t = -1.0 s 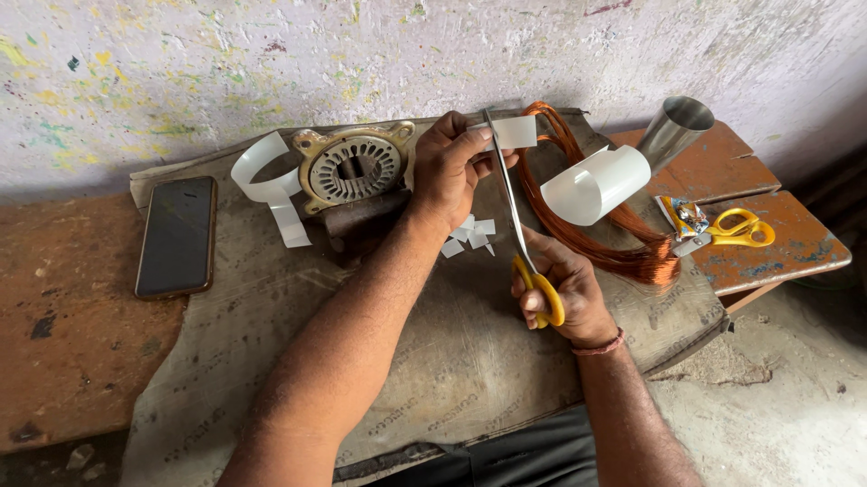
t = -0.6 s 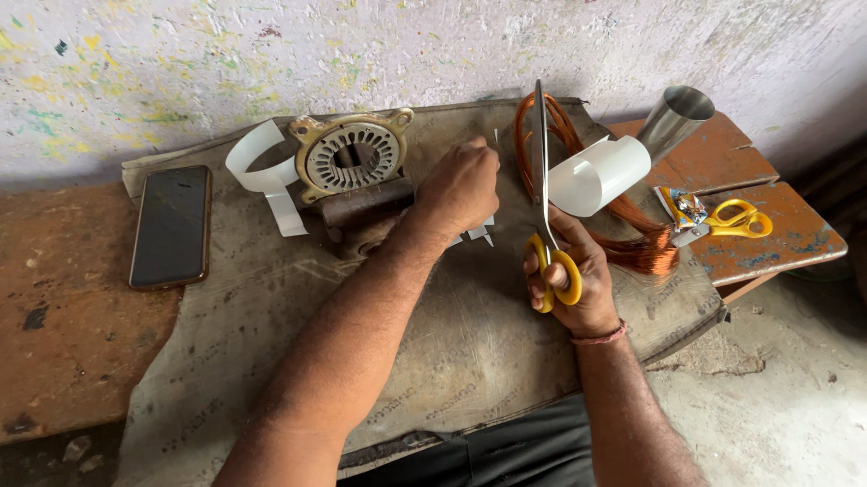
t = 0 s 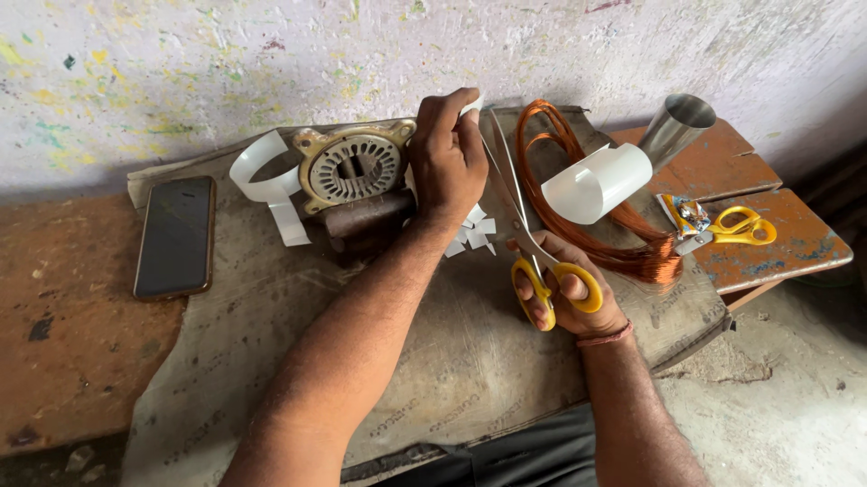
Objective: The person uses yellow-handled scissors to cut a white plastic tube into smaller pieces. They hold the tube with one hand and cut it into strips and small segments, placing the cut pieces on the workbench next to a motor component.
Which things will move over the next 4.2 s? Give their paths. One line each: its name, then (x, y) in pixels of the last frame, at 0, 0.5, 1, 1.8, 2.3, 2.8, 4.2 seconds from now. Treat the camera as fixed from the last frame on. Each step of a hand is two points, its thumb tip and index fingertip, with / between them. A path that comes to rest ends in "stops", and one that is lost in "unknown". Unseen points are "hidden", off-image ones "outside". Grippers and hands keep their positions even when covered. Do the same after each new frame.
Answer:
large yellow-handled scissors: (526, 238) (524, 238) (523, 239) (521, 240) (521, 241) (519, 243) (544, 233)
short white plastic strip: (473, 104) (495, 121) (500, 122) (499, 122) (498, 121) (494, 126) hidden
left hand: (471, 111)/(470, 87) (487, 123)/(484, 109) (490, 124)/(489, 116) (491, 123)/(489, 114) (490, 124)/(488, 113) (483, 126)/(477, 127) outside
right hand: (576, 280)/(514, 241) (529, 290)/(514, 228) (515, 293)/(521, 215) (509, 295)/(520, 217) (507, 293)/(518, 216) (514, 300)/(515, 219) (553, 274)/(557, 212)

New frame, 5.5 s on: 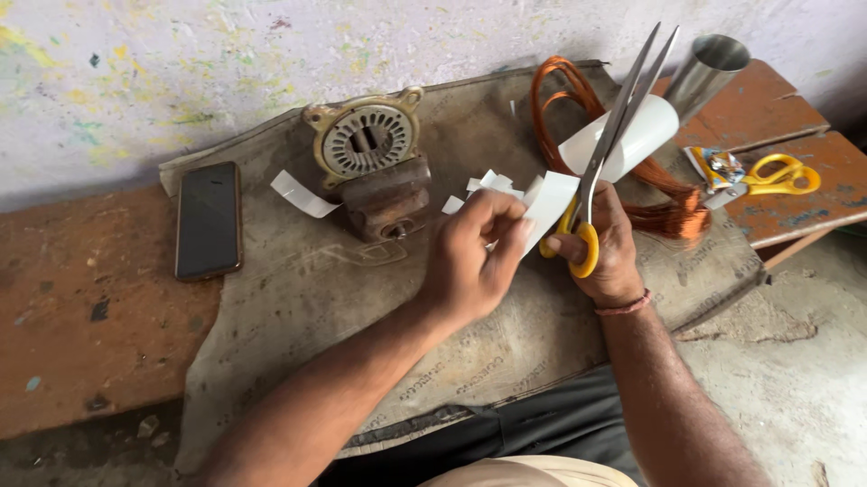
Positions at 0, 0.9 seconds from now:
large yellow-handled scissors: (591, 183) (567, 189)
long curled white plastic strip: (545, 207) (547, 89)
left hand: (523, 225)/(516, 221) (545, 91)/(544, 96)
right hand: (550, 241)/(569, 180) (561, 252)/(547, 183)

